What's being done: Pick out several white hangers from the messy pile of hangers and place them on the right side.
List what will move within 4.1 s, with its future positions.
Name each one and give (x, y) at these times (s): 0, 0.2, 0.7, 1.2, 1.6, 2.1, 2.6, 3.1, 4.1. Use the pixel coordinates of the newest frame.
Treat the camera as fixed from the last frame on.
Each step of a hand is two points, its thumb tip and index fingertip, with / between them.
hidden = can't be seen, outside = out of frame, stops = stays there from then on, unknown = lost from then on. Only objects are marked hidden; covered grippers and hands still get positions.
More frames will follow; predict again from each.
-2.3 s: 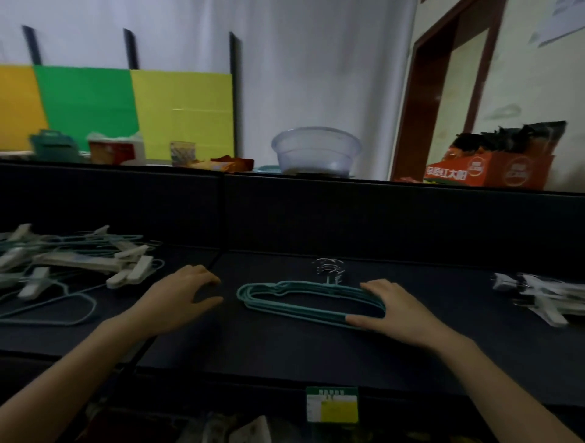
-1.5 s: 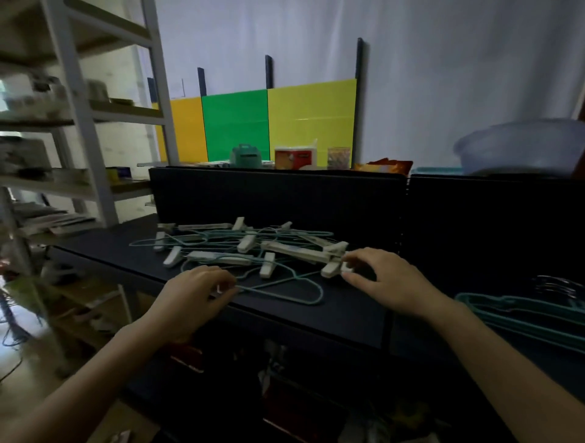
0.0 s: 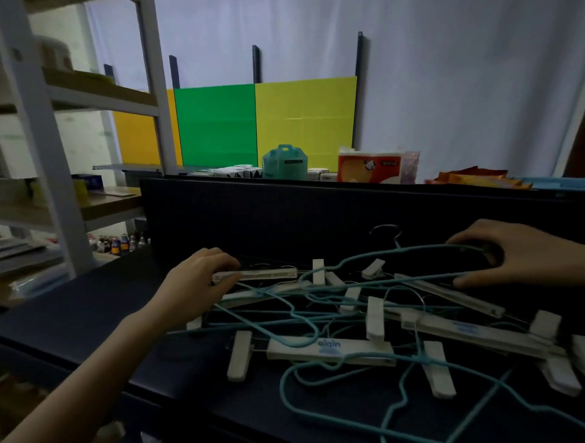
blue wire hanger: (402, 265) (406, 252) (424, 290) (508, 329) outside hidden hidden outside outside
white clip hanger: (256, 275) (251, 274) (256, 256) (290, 242) (341, 250) outside outside outside hidden
left hand: (242, 270)/(244, 263) (241, 265)/(241, 257) (247, 259)/(252, 253) (282, 243)/(287, 227) (333, 251)/(336, 231) outside/(575, 284) outside outside unknown
right hand: (463, 281)/(444, 246) (470, 282)/(462, 237) (488, 344)/(496, 285) outside outside unknown

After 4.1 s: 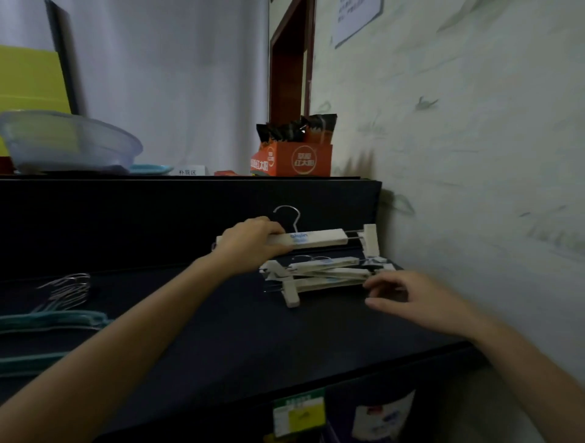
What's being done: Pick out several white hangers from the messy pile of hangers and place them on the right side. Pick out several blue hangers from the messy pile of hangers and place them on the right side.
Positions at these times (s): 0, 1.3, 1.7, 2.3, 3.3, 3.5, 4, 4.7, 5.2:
white clip hanger: (297, 240) (317, 260) stops
left hand: (292, 241)/(287, 230) outside unknown
right hand: (362, 302)/(357, 287) (7, 345)/(10, 316) outside outside outside outside outside outside outside

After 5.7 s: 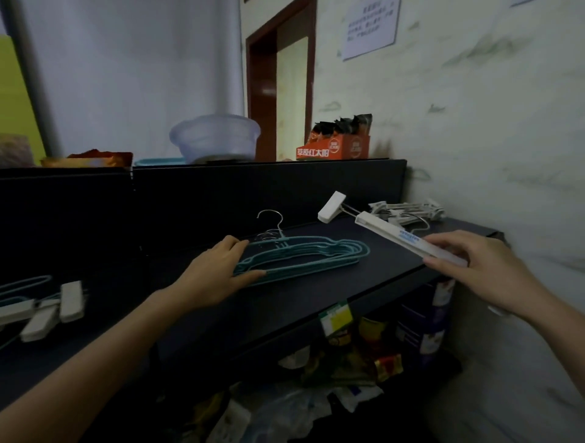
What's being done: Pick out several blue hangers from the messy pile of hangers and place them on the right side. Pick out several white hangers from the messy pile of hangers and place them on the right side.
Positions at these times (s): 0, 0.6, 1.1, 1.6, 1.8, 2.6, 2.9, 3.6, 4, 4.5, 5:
white clip hanger: (409, 239) (393, 216) (421, 197) (408, 195) (398, 202) (389, 206) stops
left hand: (267, 268)/(251, 233) (291, 243)/(277, 232) (353, 214)/(345, 215) (374, 205)/(363, 206) (376, 207)/(364, 209) (352, 223)/(339, 224) (316, 266)/(299, 269) outside outside outside outside
right hand: (421, 260)/(416, 241) (404, 224)/(397, 213) (433, 205)/(426, 196) (418, 197)/(410, 192) (409, 203)/(400, 200) (392, 195)/(380, 188) (355, 228)/(337, 217) (134, 347)/(108, 340) outside outside outside

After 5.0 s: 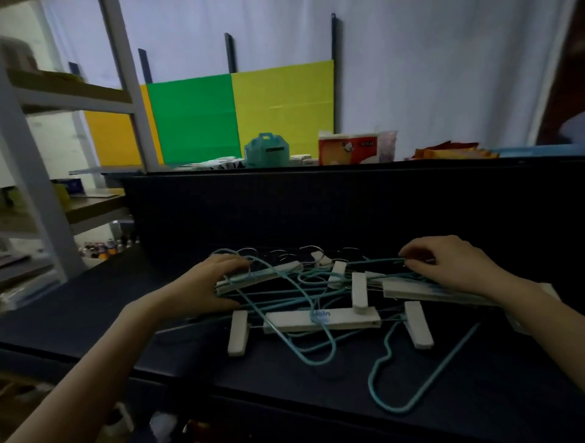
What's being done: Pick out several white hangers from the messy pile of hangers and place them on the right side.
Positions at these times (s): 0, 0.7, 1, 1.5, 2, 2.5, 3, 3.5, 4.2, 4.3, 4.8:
blue wire hanger: (276, 306) (258, 282) (237, 264) (227, 253) (234, 244) (254, 243) (441, 257) outside outside outside outside
blue wire hanger: (370, 270) (370, 270) (370, 270) (366, 264) (364, 267) (386, 260) outside hidden hidden hidden outside
left hand: (246, 301)/(256, 258) (242, 299)/(265, 252) (220, 283)/(239, 244) (209, 271)/(225, 235) (229, 260)/(233, 225) (256, 261)/(254, 222) (456, 284)/(409, 223) outside outside outside outside
right hand: (402, 260)/(396, 251) (432, 275)/(412, 246) (429, 280)/(411, 255) (419, 277)/(421, 253) (413, 278)/(426, 258) (428, 272)/(443, 239) outside unknown

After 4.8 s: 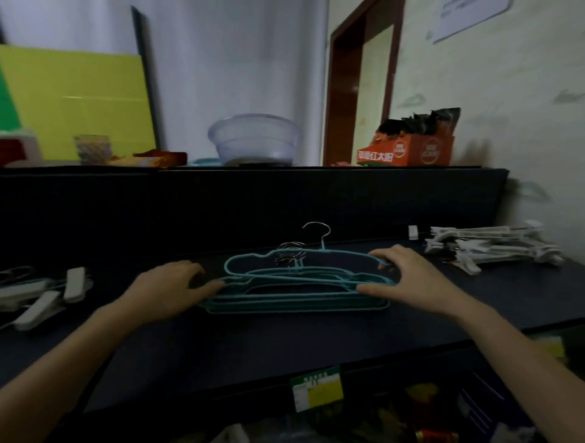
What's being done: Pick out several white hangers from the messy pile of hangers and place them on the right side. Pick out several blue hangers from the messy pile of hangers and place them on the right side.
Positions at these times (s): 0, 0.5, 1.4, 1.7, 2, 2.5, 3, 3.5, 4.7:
blue wire hanger: (315, 269) (297, 285) (195, 308) hidden hidden hidden hidden hidden hidden
left hand: (226, 282)/(209, 275) (181, 305)/(159, 302) outside unknown
right hand: (359, 286)/(361, 253) (322, 287)/(324, 254) outside outside outside outside outside outside outside/(43, 321)

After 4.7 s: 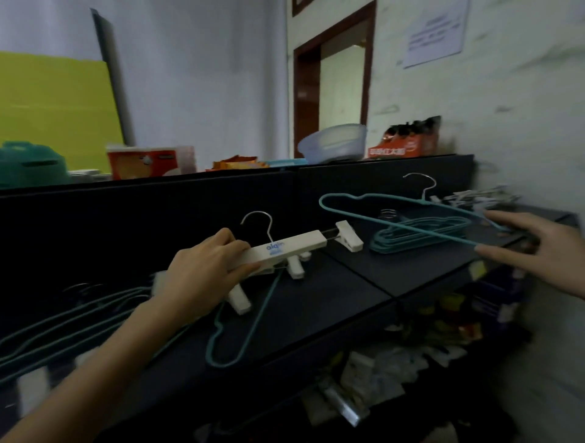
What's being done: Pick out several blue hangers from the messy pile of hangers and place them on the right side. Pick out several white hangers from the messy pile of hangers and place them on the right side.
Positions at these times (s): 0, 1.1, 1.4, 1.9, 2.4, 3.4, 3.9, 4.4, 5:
blue wire hanger: (416, 217) (466, 223) (425, 221) (420, 227) stops
white clip hanger: (274, 251) (415, 184) (421, 178) (451, 176) (493, 174) (510, 181) hidden hidden hidden
left hand: (259, 259)/(251, 240) (405, 185)/(389, 178) (409, 181)/(394, 175) (435, 180)/(420, 175) (480, 177)/(465, 176) (482, 180)/(468, 180) (464, 219)/(445, 222) (471, 316)/(445, 319) (334, 352)/(307, 356)
right hand: (479, 252)/(474, 210) (511, 231)/(491, 207) (462, 220)/(443, 202) (476, 214)/(456, 204) (533, 186)/(528, 185) (503, 187)/(494, 184) (482, 205)/(467, 201) (466, 287)/(442, 279) (329, 308)/(306, 302)

